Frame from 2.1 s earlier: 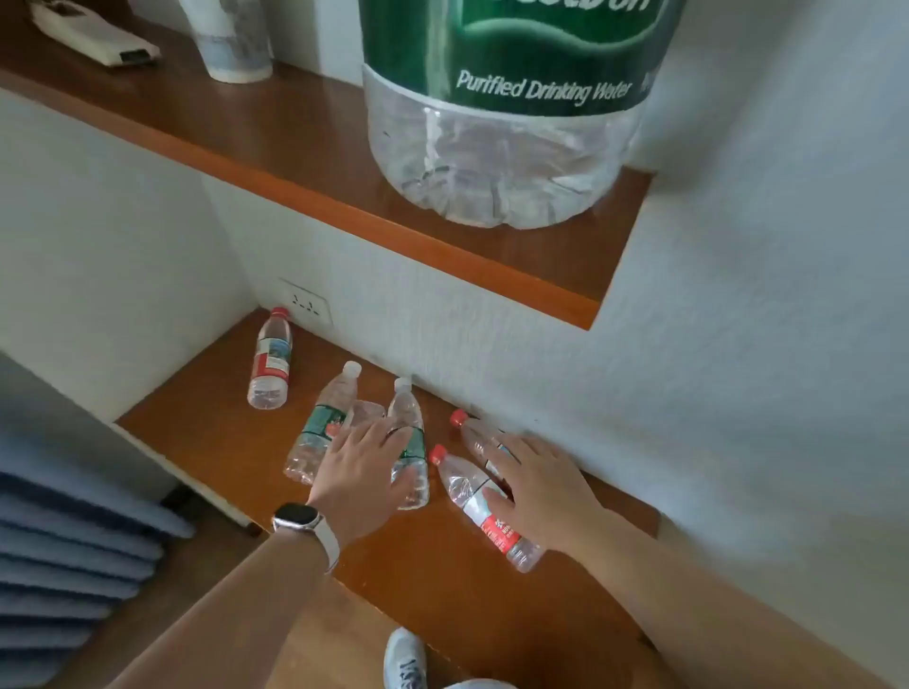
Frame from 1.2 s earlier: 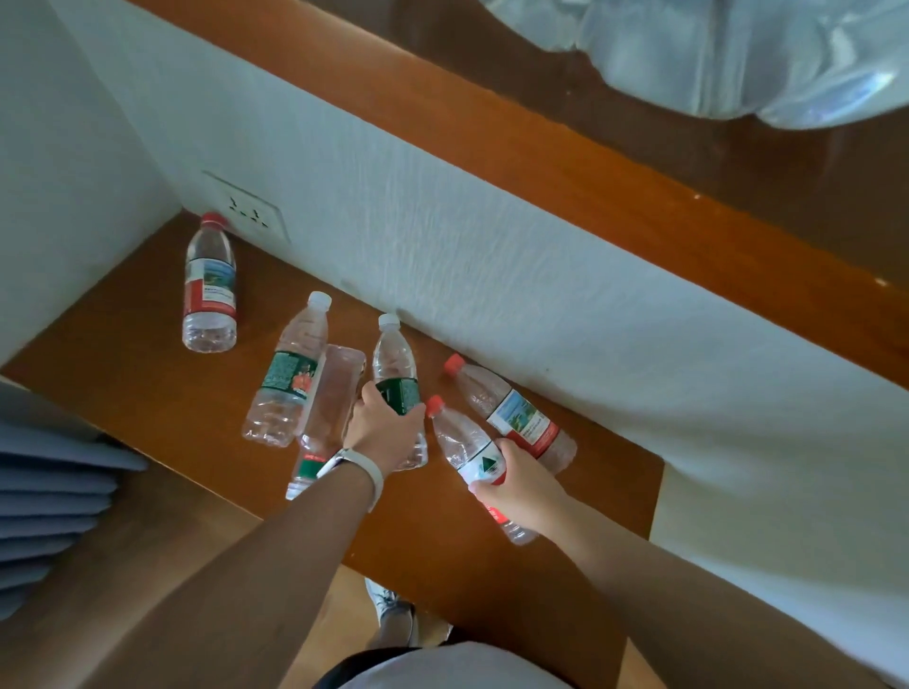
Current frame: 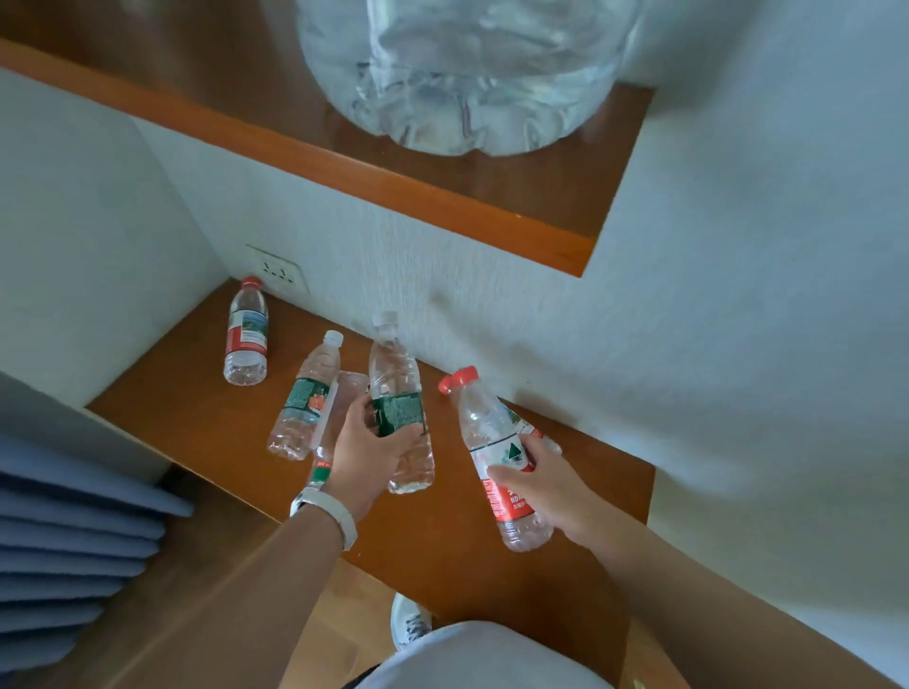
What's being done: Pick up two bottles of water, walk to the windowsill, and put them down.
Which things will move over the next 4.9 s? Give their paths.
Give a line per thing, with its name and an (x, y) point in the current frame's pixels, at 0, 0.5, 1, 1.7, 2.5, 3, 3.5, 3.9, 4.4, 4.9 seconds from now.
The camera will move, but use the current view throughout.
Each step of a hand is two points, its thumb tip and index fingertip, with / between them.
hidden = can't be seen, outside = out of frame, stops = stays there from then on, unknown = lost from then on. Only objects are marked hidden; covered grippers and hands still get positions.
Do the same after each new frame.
green-label water bottle with white cap: (399, 406) (391, 441) (227, 604) outside hidden hidden hidden hidden hidden hidden
red-capped water bottle with green mountain logo: (498, 459) (504, 470) (397, 572) outside hidden hidden hidden hidden hidden hidden
left hand: (419, 422)/(382, 394) (418, 475)/(371, 429) (279, 647)/(215, 599) unknown
right hand: (484, 473)/(496, 447) (489, 492)/(495, 445) (388, 601)/(390, 542) outside unknown

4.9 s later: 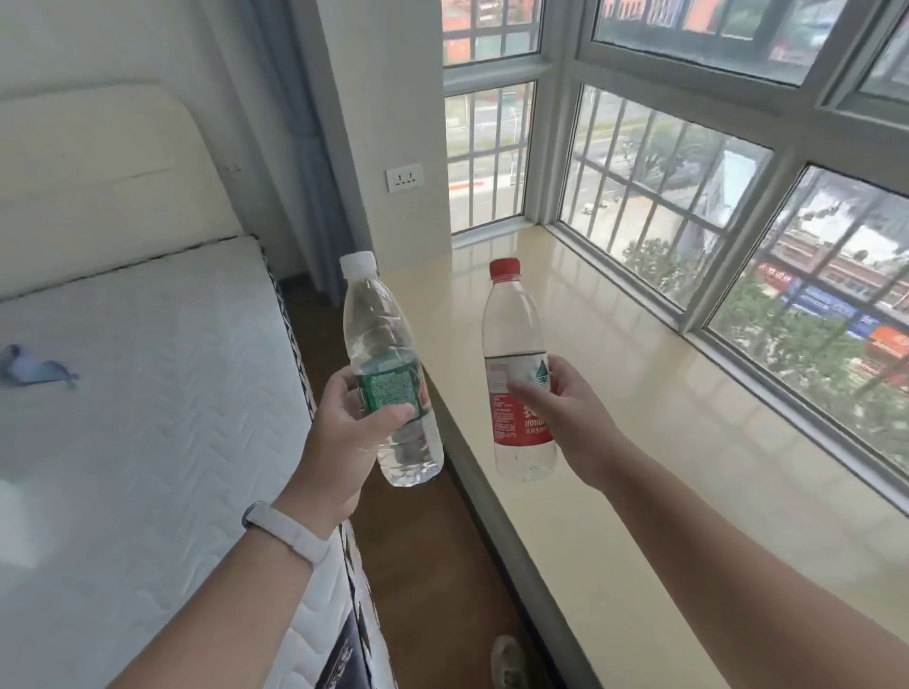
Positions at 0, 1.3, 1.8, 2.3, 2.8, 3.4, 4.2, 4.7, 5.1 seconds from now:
green-label water bottle with white cap: (391, 376) (323, 209) (323, 191) (361, 158) (386, 157) (415, 216) (425, 238) stops
red-capped water bottle with green mountain logo: (517, 374) (396, 203) (391, 183) (409, 157) (423, 159) (441, 203) (445, 224) stops
left hand: (412, 413)/(386, 371) (332, 227)/(325, 213) (331, 207)/(325, 197) (367, 171)/(361, 166) (391, 174)/(385, 167) (422, 233)/(414, 218) (437, 250)/(418, 241) (430, 259)/(416, 246) (433, 258)/(417, 249)
right hand: (507, 385)/(511, 365) (396, 217)/(409, 223) (391, 197)/(404, 204) (408, 170)/(418, 180) (422, 180)/(430, 182) (443, 228)/(453, 222) (440, 239)/(452, 233) (442, 249)/(449, 238) (440, 251)/(448, 244)

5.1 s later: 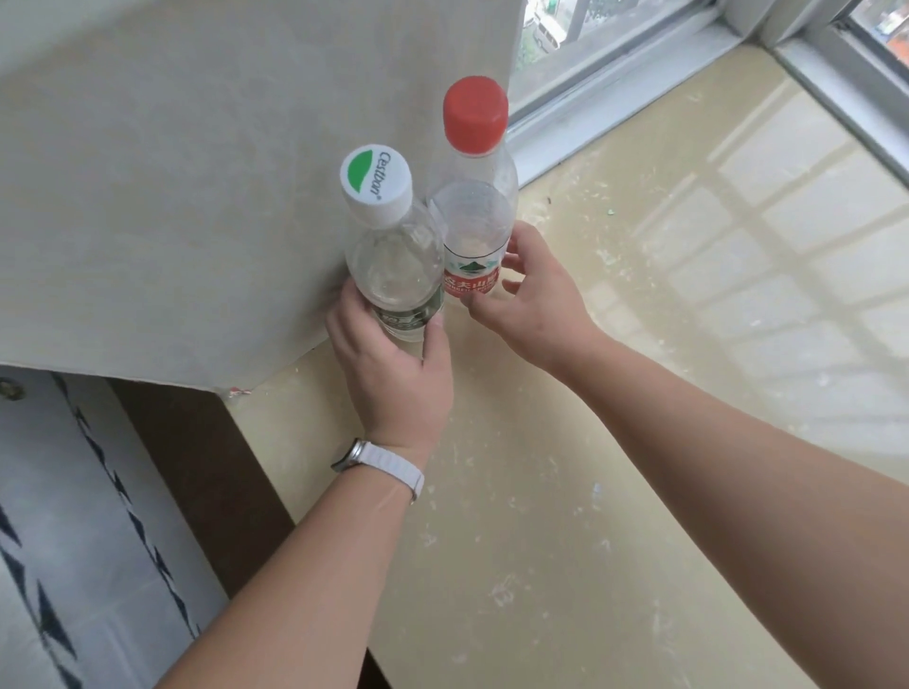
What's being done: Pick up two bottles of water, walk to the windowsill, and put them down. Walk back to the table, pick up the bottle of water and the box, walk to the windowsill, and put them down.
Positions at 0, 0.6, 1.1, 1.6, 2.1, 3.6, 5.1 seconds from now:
red-capped water bottle with green mountain logo: (472, 203) (482, 201) (489, 213) (489, 213) hidden hidden hidden
left hand: (434, 317)/(359, 280) (449, 312)/(367, 279) (385, 410)/(344, 321) unknown
right hand: (458, 287)/(481, 232) (468, 291)/(490, 221) (544, 334)/(568, 236) unknown

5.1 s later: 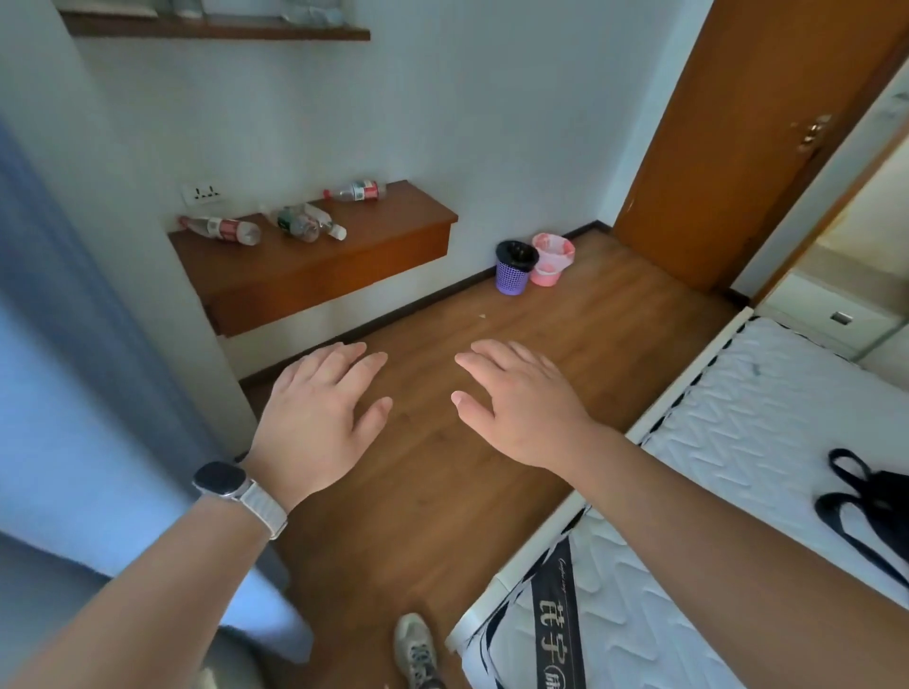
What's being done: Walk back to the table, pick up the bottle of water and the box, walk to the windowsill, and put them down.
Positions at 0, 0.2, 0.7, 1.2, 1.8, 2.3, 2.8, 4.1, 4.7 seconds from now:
left hand: (385, 397)/(376, 366) (379, 342)/(366, 323) (409, 262)/(397, 245) (408, 233)/(402, 224) (320, 181)/(322, 171) (296, 173)/(296, 158) (318, 145)/(314, 134) (312, 156)/(307, 151) (317, 193)/(309, 190)
right hand: (459, 392)/(461, 359) (442, 335)/(442, 310) (459, 257)/(458, 241) (453, 230)/(458, 220) (358, 176)/(373, 179) (334, 157)/(348, 162) (358, 140)/(361, 135) (338, 145)/(337, 142) (358, 171)/(358, 167)

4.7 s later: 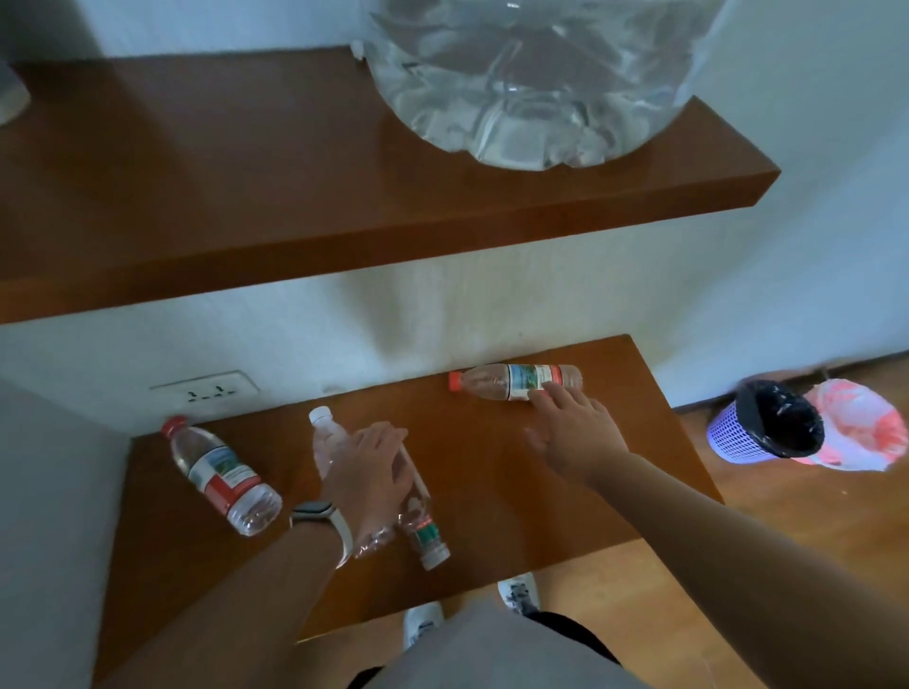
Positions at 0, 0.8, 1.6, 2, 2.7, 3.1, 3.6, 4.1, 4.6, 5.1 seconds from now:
square clear bottle with illustrated label: (412, 504) (408, 480) (428, 461) (416, 480) outside outside hidden hidden hidden hidden
red-capped water bottle with landscape label: (518, 381) (511, 385) (490, 390) (485, 399) (313, 649) outside outside hidden hidden hidden
left hand: (412, 462)/(404, 432) (432, 472)/(381, 446) (445, 448)/(391, 426) (434, 467)/(372, 445) outside outside unknown
right hand: (525, 426)/(530, 390) (525, 401)/(521, 360) (507, 419)/(497, 382) (501, 433)/(493, 388) outside/(308, 630) outside outside unknown

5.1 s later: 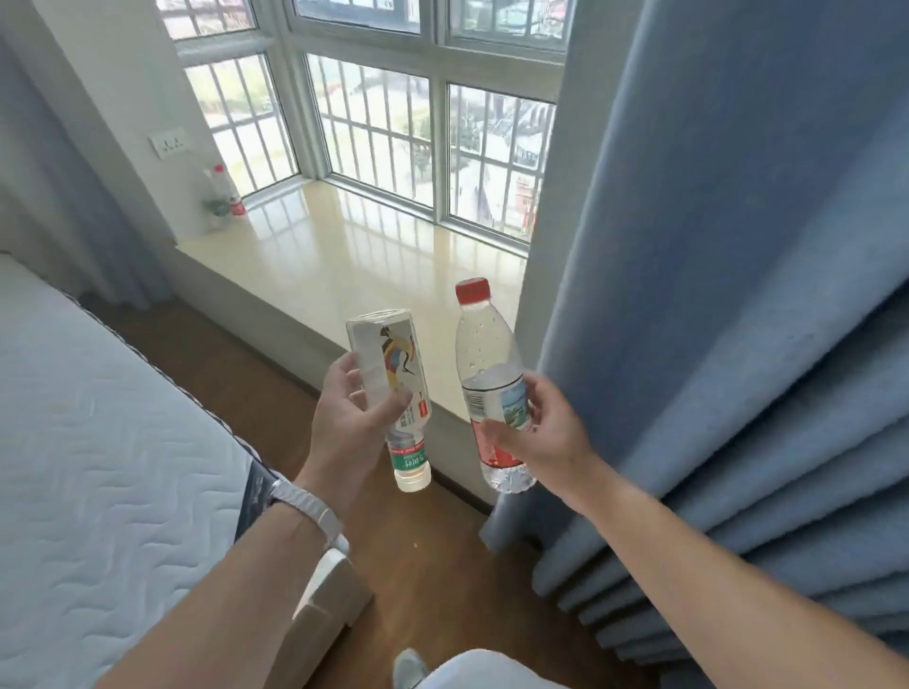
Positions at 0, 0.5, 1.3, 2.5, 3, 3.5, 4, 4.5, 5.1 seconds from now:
square clear bottle with illustrated label: (393, 393) (245, 364) (262, 238) (147, 173) (124, 168) (142, 150) (177, 150) (207, 197) (230, 221)
red-capped water bottle with landscape label: (494, 389) (348, 322) (327, 199) (206, 137) (188, 135) (206, 130) (225, 140) (235, 175) (247, 193)
left hand: (412, 388)/(375, 351) (252, 357)/(224, 334) (268, 231)/(241, 217) (154, 169)/(132, 157) (128, 163)/(107, 154) (147, 147)/(128, 137) (182, 150)/(168, 139) (210, 192)/(201, 194) (235, 218)/(226, 221)
right hand: (476, 422)/(498, 379) (338, 353)/(354, 317) (321, 217)/(329, 199) (201, 150)/(212, 137) (183, 146)/(193, 136) (200, 137)/(210, 132) (220, 146)/(229, 142) (228, 182)/(238, 178) (238, 201)/(250, 196)

